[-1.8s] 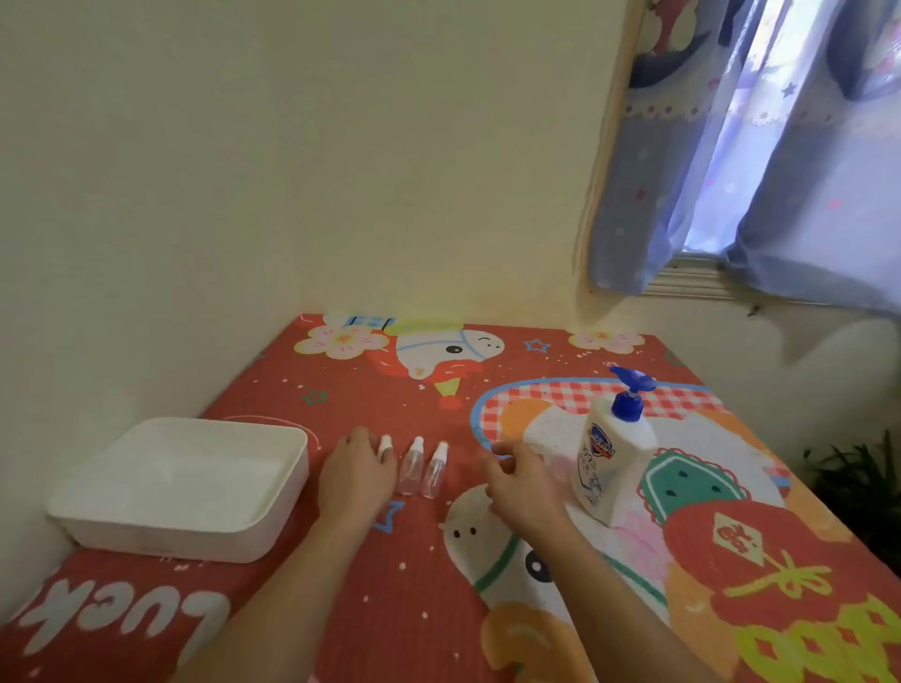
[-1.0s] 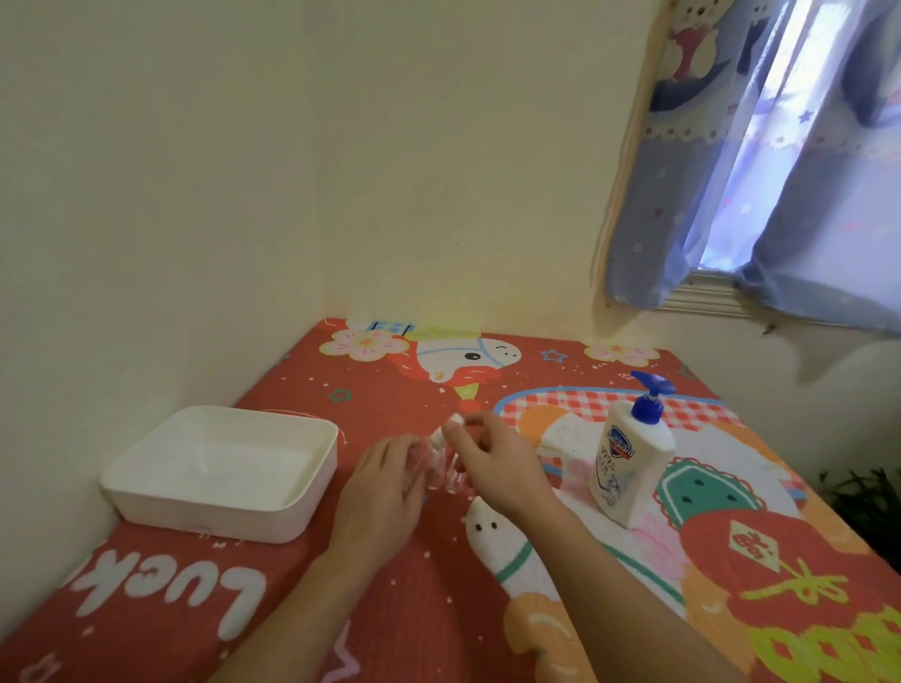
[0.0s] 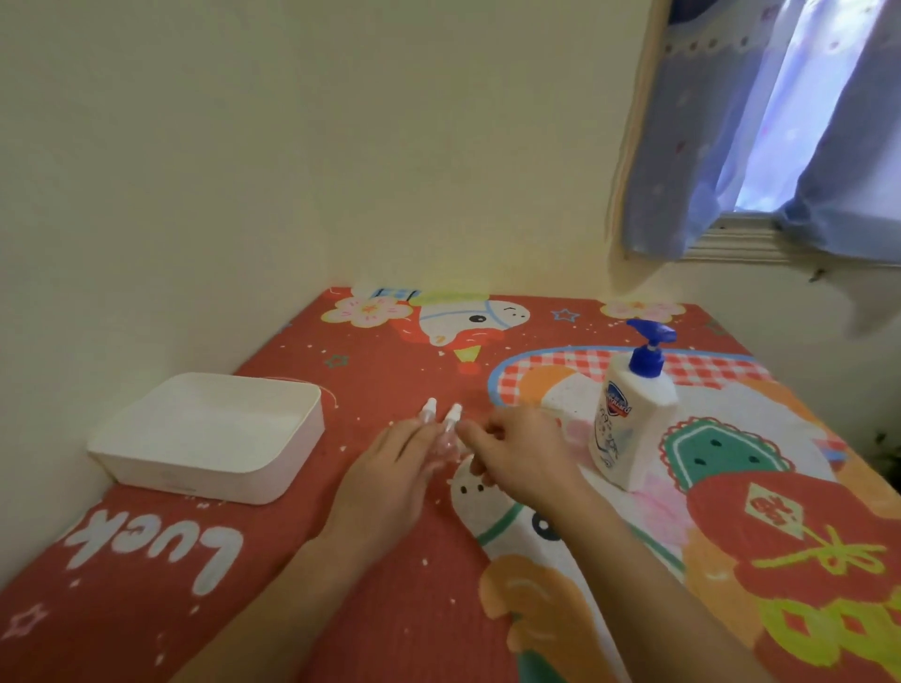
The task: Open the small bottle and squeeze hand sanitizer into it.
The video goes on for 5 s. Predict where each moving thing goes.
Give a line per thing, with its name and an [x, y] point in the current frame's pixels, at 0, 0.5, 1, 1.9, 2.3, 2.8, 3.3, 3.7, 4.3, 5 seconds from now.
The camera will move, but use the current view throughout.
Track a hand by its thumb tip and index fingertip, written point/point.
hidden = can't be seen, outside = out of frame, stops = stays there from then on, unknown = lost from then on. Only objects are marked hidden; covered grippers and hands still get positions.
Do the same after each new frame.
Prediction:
small clear plastic bottle: [442, 446] [423, 432] [378, 420] [411, 410] [487, 400] [498, 403] [518, 413] [523, 404] [530, 390] [531, 394]
white spray cap with tube: [456, 417] [458, 418] [486, 409] [423, 462] stops
white hand sanitizer bottle with blue pump: [631, 417] [631, 417] [631, 417] [631, 417] [626, 414] [597, 437] [575, 462] [575, 463] [581, 464] [573, 469]
left hand: [433, 457]/[440, 413] [413, 444]/[420, 410] [372, 433]/[369, 406] [427, 419]/[416, 392] [503, 410]/[493, 382] [515, 409]/[508, 383] [537, 430]/[535, 390] [540, 408]/[544, 372] [540, 395]/[551, 368] [527, 396]/[539, 372]
right hand: [462, 422]/[473, 444] [439, 436]/[448, 401] [488, 407]/[484, 396] [509, 416]/[512, 411] [596, 379]/[668, 351] [583, 414]/[606, 374] [564, 449]/[574, 388] [564, 452]/[562, 391] [579, 368]/[575, 387] [575, 383]/[574, 390]

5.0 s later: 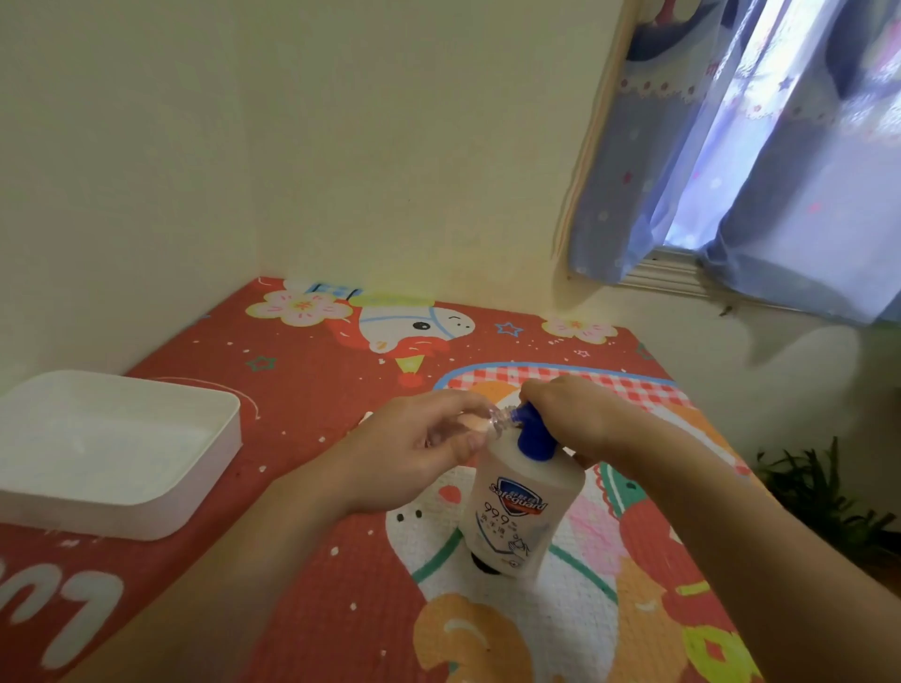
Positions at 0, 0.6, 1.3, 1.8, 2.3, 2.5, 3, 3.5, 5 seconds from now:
small clear plastic bottle: [489, 424] [470, 421] [471, 410] [462, 414] [467, 404] [465, 413] [468, 400] [461, 414] [465, 410]
left hand: [484, 426]/[495, 398] [479, 428]/[491, 417] [483, 423]/[493, 374] [483, 425]/[485, 394] [487, 410]/[489, 374] [483, 422]/[485, 385] stops
right hand: [529, 410]/[527, 416] [525, 391]/[528, 399] [516, 395]/[513, 425] [526, 394]/[518, 399] [514, 385]/[512, 425] [528, 387]/[519, 397] [509, 371]/[511, 427] [524, 395]/[516, 403] [525, 392]/[521, 403]

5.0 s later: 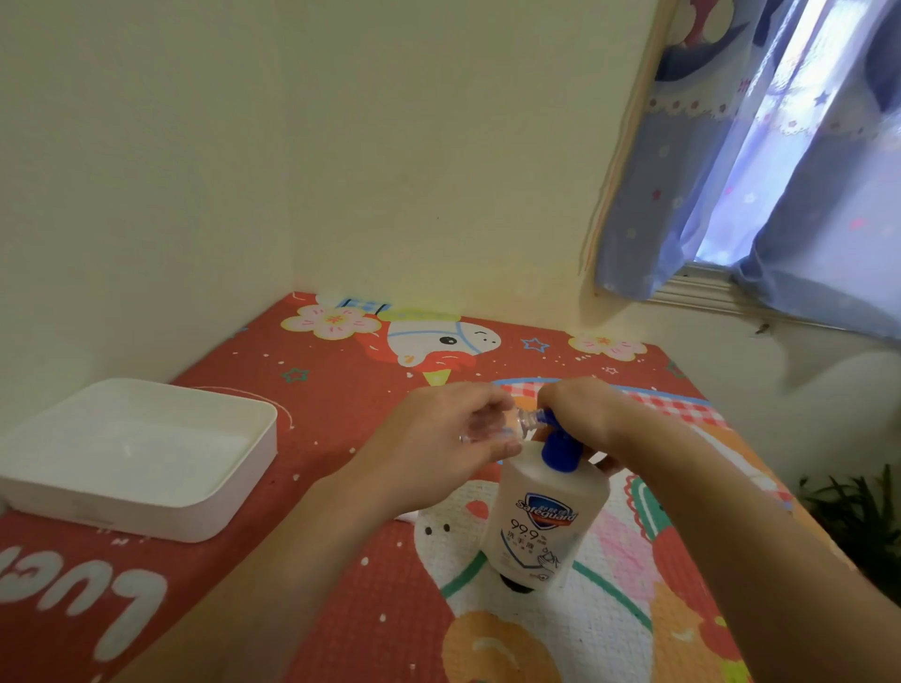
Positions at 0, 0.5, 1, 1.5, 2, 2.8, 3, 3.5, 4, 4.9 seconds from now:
right hand: [555, 409]/[550, 420] [552, 412]/[551, 431] [549, 413]/[547, 435] [550, 411]/[552, 438] [552, 410]/[542, 421] [543, 401]/[539, 440] [552, 412]/[547, 424] [539, 388]/[543, 432] [549, 411]/[538, 419] [541, 386]/[542, 443]

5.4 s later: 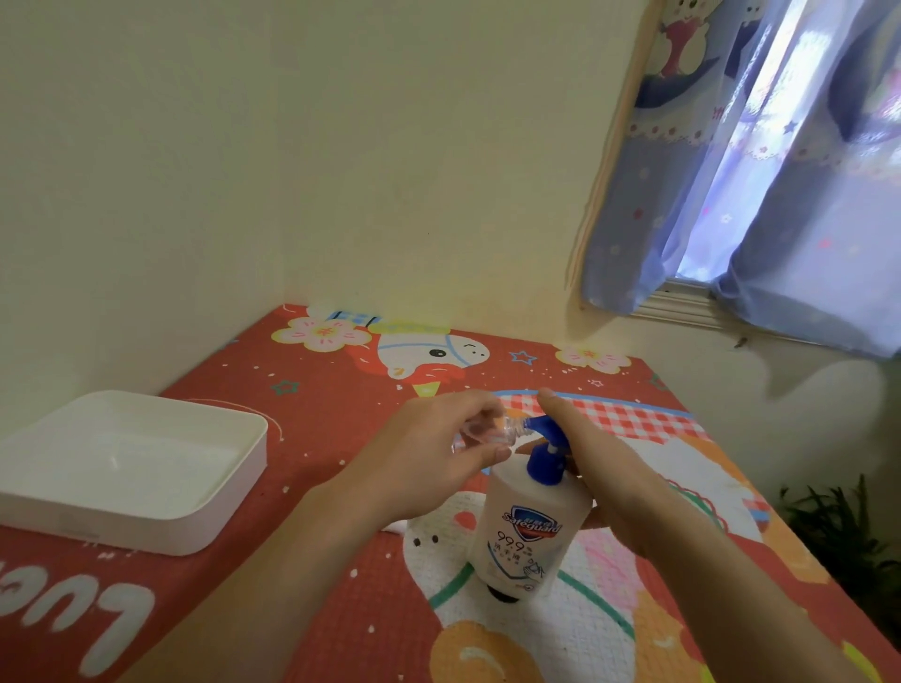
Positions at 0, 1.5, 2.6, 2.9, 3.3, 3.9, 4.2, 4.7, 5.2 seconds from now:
left hand: [508, 443]/[507, 411] [497, 452]/[497, 419] [499, 442]/[498, 415] [498, 449]/[496, 418] [498, 452]/[497, 423] stops
right hand: [537, 394]/[524, 445] [531, 410]/[506, 461] [549, 393]/[499, 446] [527, 411]/[503, 458] [530, 409]/[503, 458] [532, 413]/[505, 458] [534, 409]/[505, 457] [531, 407]/[501, 450] [553, 397]/[500, 446]

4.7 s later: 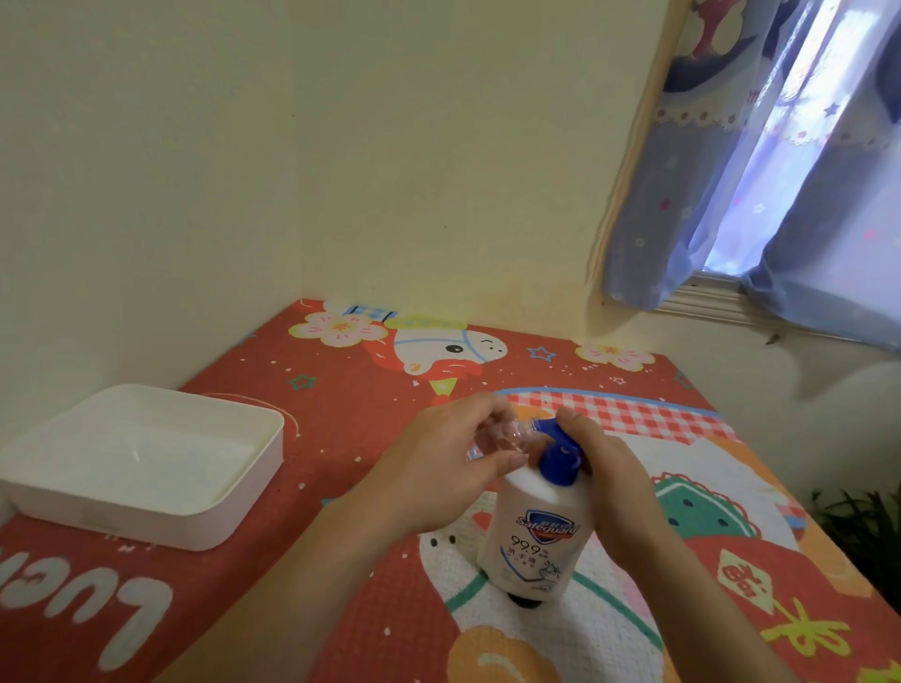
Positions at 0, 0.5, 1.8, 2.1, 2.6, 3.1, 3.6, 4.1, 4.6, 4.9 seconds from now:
small clear plastic bottle: [501, 438] [500, 438] [502, 435] [502, 443] [504, 440] [506, 443] [485, 439] [413, 442] [376, 441] [353, 451]
white hand sanitizer bottle with blue pump: [539, 524] [541, 525] [541, 525] [541, 525] [540, 524] [539, 526] [541, 506] [548, 482] [541, 488] [541, 488]
left hand: [523, 451]/[519, 421] [524, 451]/[522, 426] [527, 450]/[524, 418] [525, 457]/[521, 428] [530, 451]/[525, 423] [526, 455]/[523, 425] [503, 452]/[497, 418] [435, 450]/[428, 430] [399, 447]/[387, 425] [374, 456]/[363, 431]
right hand: [555, 407]/[523, 451] [579, 397]/[522, 447] [565, 404]/[525, 444] [553, 411]/[524, 454] [570, 394]/[519, 437] [533, 498]/[531, 441] [536, 504]/[544, 442] [536, 478]/[552, 429] [539, 457]/[557, 436] [414, 510]/[415, 486]

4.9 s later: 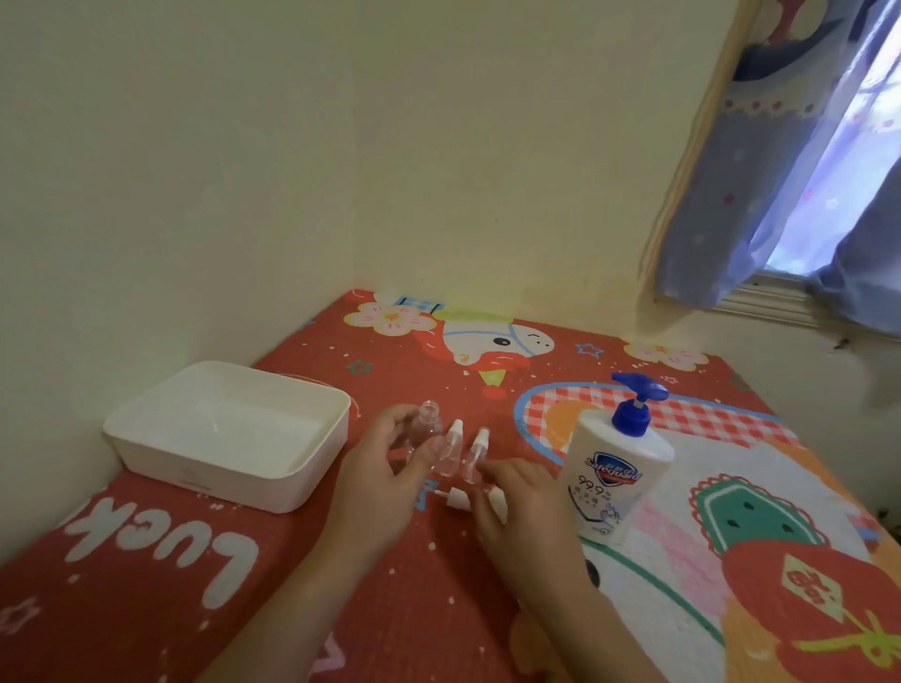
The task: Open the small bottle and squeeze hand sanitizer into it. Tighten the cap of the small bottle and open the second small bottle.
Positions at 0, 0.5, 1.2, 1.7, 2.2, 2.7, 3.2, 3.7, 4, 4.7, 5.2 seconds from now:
small clear plastic bottle: [422, 428] [412, 442] [424, 460] [431, 473] [434, 472] [436, 479] [439, 479] [446, 483] [446, 478] [385, 455] [384, 446]
white spray cap with tube: [458, 499] [464, 468] [474, 417] [453, 443] [458, 439] [464, 440] [467, 446] [471, 453] [470, 442] [395, 413] [385, 419]
left hand: [442, 434]/[432, 410] [426, 452]/[416, 421] [443, 464]/[428, 437] [457, 471]/[446, 447] [455, 474]/[445, 442] [461, 479]/[451, 450] [464, 478]/[456, 449] [470, 485]/[471, 449] [467, 477]/[463, 431] [376, 447]/[387, 454] [390, 441]/[384, 473]
right hand: [475, 489]/[474, 466] [464, 483]/[459, 464] [475, 418]/[454, 404] [444, 444]/[440, 441] [459, 438]/[446, 434] [438, 437]/[482, 447] [436, 435]/[485, 446] [460, 458]/[467, 462] [456, 449]/[466, 451] [389, 422]/[402, 433] [438, 373]/[456, 406]

